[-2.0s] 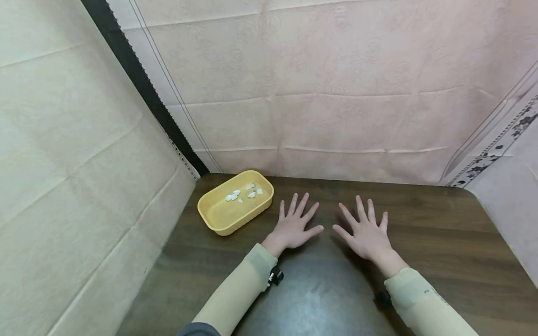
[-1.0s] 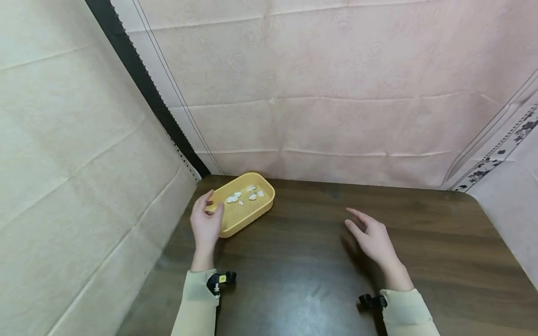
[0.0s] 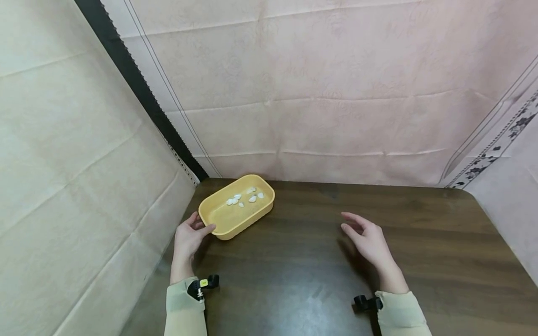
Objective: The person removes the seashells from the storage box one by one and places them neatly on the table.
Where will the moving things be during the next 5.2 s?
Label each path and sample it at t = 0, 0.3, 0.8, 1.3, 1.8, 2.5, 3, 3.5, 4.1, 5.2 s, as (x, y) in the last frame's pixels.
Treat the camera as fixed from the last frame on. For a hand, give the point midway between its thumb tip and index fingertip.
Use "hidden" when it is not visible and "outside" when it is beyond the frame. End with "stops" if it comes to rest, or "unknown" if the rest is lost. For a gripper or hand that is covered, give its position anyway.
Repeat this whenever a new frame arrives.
yellow plastic storage box: (237, 206) (239, 206) (256, 207) (276, 209) (285, 210) stops
small white seashell: (253, 199) (255, 199) (273, 203) (292, 210) (302, 213) (302, 213) (303, 212) (303, 212) (303, 212) hidden
small white seashell: (238, 196) (240, 195) (259, 195) (281, 200) (291, 201) stops
left hand: (204, 217) (207, 218) (222, 214) (239, 211) (249, 211) stops
right hand: (340, 219) (341, 219) (343, 219) (342, 220) (342, 220) (338, 221) (329, 219) (318, 215) (300, 208) (292, 206)

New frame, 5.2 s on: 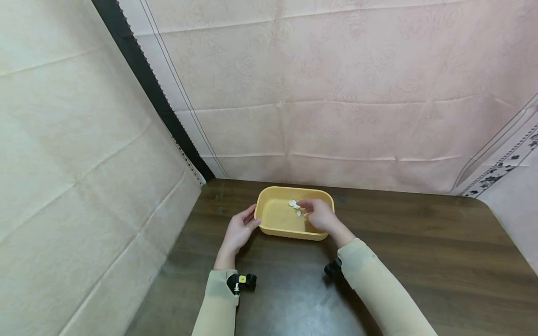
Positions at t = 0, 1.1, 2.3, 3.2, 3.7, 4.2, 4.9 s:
small white seashell: hidden (301, 218) (298, 208) (311, 205) (313, 206) (319, 207) (331, 209)
right hand: (301, 210) (295, 218) (293, 208) (307, 205) (309, 206) (315, 207) (327, 208)

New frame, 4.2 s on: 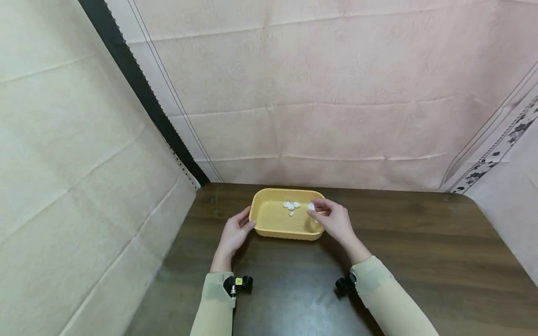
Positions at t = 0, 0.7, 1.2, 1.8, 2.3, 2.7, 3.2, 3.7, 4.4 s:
small white seashell: (312, 207) (323, 209) (340, 221) (342, 230) stops
right hand: (308, 207) (320, 208) (338, 220) (338, 230) stops

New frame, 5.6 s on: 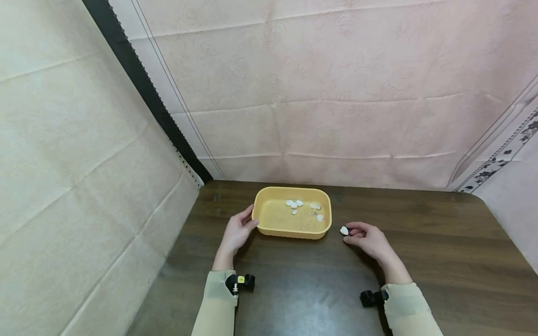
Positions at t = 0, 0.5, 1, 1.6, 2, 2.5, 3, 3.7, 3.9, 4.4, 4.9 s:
right hand: (343, 233) (345, 232) (348, 224) (332, 211) (317, 208) (298, 203) stops

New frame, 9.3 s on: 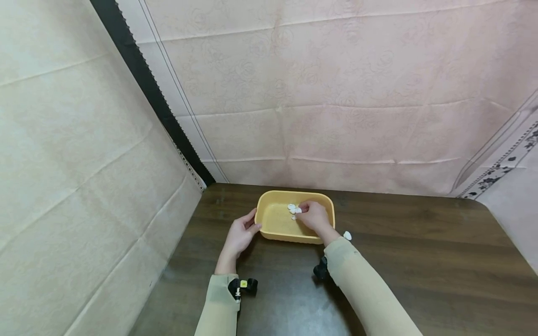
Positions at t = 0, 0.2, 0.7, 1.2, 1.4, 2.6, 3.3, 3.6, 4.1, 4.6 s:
small white seashell: (298, 210) (298, 209) (299, 205) (301, 206) (303, 206) (322, 207) (334, 212) (344, 216) (354, 228) (359, 236)
right hand: (296, 212) (296, 211) (297, 206) (298, 206) (300, 205) (320, 207) (331, 211) (340, 216) (351, 227) (355, 236)

